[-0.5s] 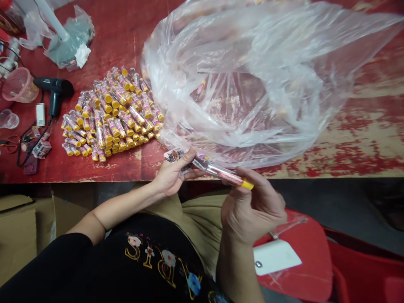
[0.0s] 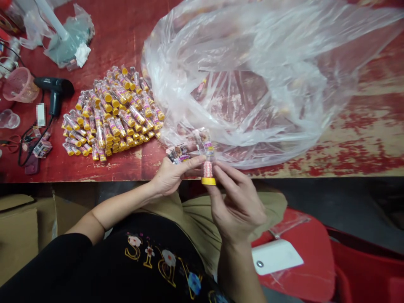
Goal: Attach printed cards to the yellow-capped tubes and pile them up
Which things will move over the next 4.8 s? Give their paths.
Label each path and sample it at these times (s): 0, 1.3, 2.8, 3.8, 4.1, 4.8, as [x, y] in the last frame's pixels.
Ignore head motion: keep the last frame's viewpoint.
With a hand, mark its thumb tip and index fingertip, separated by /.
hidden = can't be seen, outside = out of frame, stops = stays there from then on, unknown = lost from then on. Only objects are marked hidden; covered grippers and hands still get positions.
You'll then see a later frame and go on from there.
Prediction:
stack of printed cards: [177, 154] [145, 156] [170, 154] [174, 161] [173, 158] [179, 161]
yellow-capped tube: [207, 164] [146, 110] hidden hidden hidden hidden
yellow-capped tube: hidden hidden [236, 161] [220, 172] [210, 173] [207, 165]
left hand: [209, 157]/[199, 152] [154, 148]/[156, 146] [189, 143]/[184, 142] [192, 151]/[189, 146] [193, 152]/[189, 150] [211, 167]/[198, 159]
right hand: [208, 182]/[217, 168] [155, 108]/[151, 103] [228, 165]/[223, 156] [215, 173]/[235, 170] [213, 187]/[221, 171] [209, 179]/[220, 165]

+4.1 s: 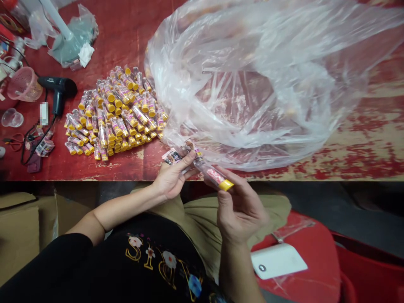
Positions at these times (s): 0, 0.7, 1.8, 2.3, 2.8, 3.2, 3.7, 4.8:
stack of printed cards: [175, 158] [182, 162] [161, 157] [143, 157] [151, 156] [160, 153] [173, 154] [173, 158]
yellow-capped tube: [213, 174] [210, 166] [181, 153] [155, 110] hidden hidden hidden hidden
yellow-capped tube: hidden hidden hidden hidden hidden [228, 101] [216, 159] [228, 171]
left hand: [196, 153]/[192, 150] [215, 168]/[201, 160] [187, 158]/[182, 153] [149, 146]/[153, 143] [160, 147]/[163, 147] [169, 142]/[174, 145] [192, 146]/[186, 147] [187, 146]/[185, 146]
right hand: [216, 189]/[225, 173] [212, 180]/[223, 167] [190, 159]/[192, 156] [160, 107]/[159, 99] [186, 117]/[187, 114] [223, 98]/[214, 99] [198, 151]/[200, 155] [232, 164]/[227, 155]

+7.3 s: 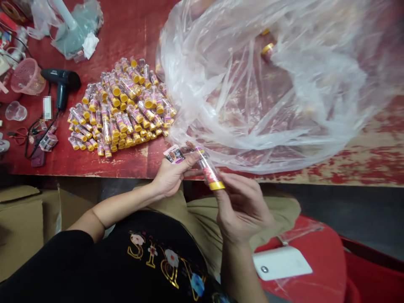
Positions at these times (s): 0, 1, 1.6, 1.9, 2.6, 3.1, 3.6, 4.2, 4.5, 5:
stack of printed cards: [175, 155] [192, 161] [172, 157] [149, 152] [162, 152] [178, 157] [182, 147] [185, 154] [185, 154] [190, 159]
yellow-capped tube: [210, 171] [220, 162] [187, 129] [151, 96] hidden hidden hidden hidden hidden hidden
yellow-capped tube: hidden hidden hidden hidden hidden [213, 168] [224, 157] [250, 172] [231, 171] [214, 165]
left hand: [208, 153]/[197, 150] [223, 161]/[218, 163] [182, 143]/[188, 146] [157, 143]/[162, 139] [172, 146]/[178, 145] [194, 152]/[190, 149] [214, 138]/[191, 148] [217, 146]/[195, 155] [213, 148]/[197, 155] [228, 163]/[205, 165]
right hand: [217, 187]/[230, 177] [227, 172]/[235, 161] [198, 133]/[196, 126] [153, 92]/[151, 87] unknown

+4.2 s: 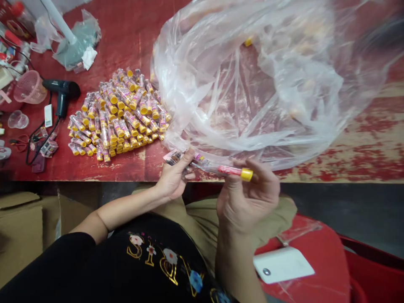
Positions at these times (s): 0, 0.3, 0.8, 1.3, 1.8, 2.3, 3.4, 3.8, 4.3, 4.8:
stack of printed cards: [176, 157] [175, 157] [180, 162] [163, 157] [147, 152] [163, 151] [178, 150] [172, 153] [173, 156] [180, 159]
yellow-capped tube: [232, 172] [217, 171] [201, 167] [177, 137] [128, 112] stops
yellow-capped tube: hidden hidden hidden hidden hidden hidden [296, 115] [214, 157] [217, 171] [205, 163]
left hand: [203, 149]/[186, 158] [199, 151]/[187, 158] [212, 164]/[195, 167] [172, 141]/[176, 149] [163, 145]/[160, 145] [176, 147]/[173, 150] [198, 146]/[190, 147] [191, 144]/[183, 146] [191, 145]/[189, 146] [208, 162]/[198, 160]
right hand: [228, 172]/[247, 163] [219, 180]/[231, 167] [208, 175]/[214, 164] [186, 139]/[187, 133] [194, 101]/[186, 96] [310, 105]/[312, 98] [277, 112]/[289, 110] [211, 155]/[207, 150] [209, 177]/[216, 166] [211, 179]/[220, 160]

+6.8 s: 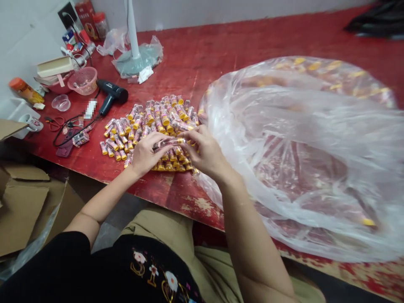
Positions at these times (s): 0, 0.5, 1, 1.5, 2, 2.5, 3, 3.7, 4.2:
stack of printed cards: [160, 145] [178, 165] [198, 189] [223, 192] [217, 189] [222, 192] [224, 188] [223, 189] [227, 195]
yellow-capped tube: [174, 141] [182, 133] hidden hidden hidden hidden hidden hidden hidden
yellow-capped tube: [362, 209] [362, 209] [384, 211] [258, 215] [269, 217] [276, 215] [269, 219] [273, 236] [271, 227]
left hand: [174, 147]/[174, 141] [176, 141]/[169, 135] [216, 184]/[215, 190] [258, 194]/[242, 193] [252, 193]/[232, 185] [268, 198]/[234, 197] [272, 193]/[237, 194] [267, 195]/[235, 198] [274, 207]/[242, 206]
right hand: [183, 142]/[178, 135] [178, 147]/[182, 135] outside [242, 203]/[242, 201] [250, 198]/[248, 198] [260, 200]/[251, 207] [260, 224]/[274, 215] [264, 237]/[280, 231] [266, 239]/[298, 233]

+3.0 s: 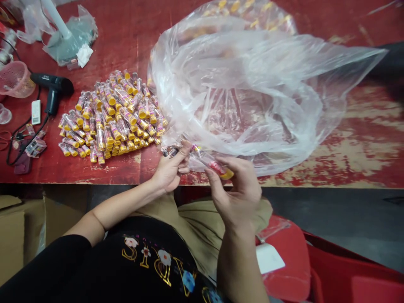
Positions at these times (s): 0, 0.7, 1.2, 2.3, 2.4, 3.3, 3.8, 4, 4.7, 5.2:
stack of printed cards: [172, 151] [173, 153] [176, 156] [150, 152] [141, 151] [141, 170] [148, 165] [150, 163] [159, 157] [184, 163]
clear plastic bag: [243, 91] [243, 91] [243, 91] [243, 91] [243, 91] [243, 91] [245, 87] [246, 85] [250, 76] [250, 76]
yellow-capped tube: [213, 164] [219, 176] [216, 170] [162, 148] [149, 145] hidden hidden hidden hidden hidden
left hand: [203, 141]/[184, 152] [202, 144]/[185, 156] [207, 152]/[191, 161] [171, 149]/[167, 152] [162, 146]/[160, 141] [149, 160]/[152, 161] unknown
right hand: [207, 171]/[213, 159] [211, 179]/[219, 170] [214, 181]/[227, 166] [177, 155]/[178, 148] [169, 152]/[169, 145] unknown

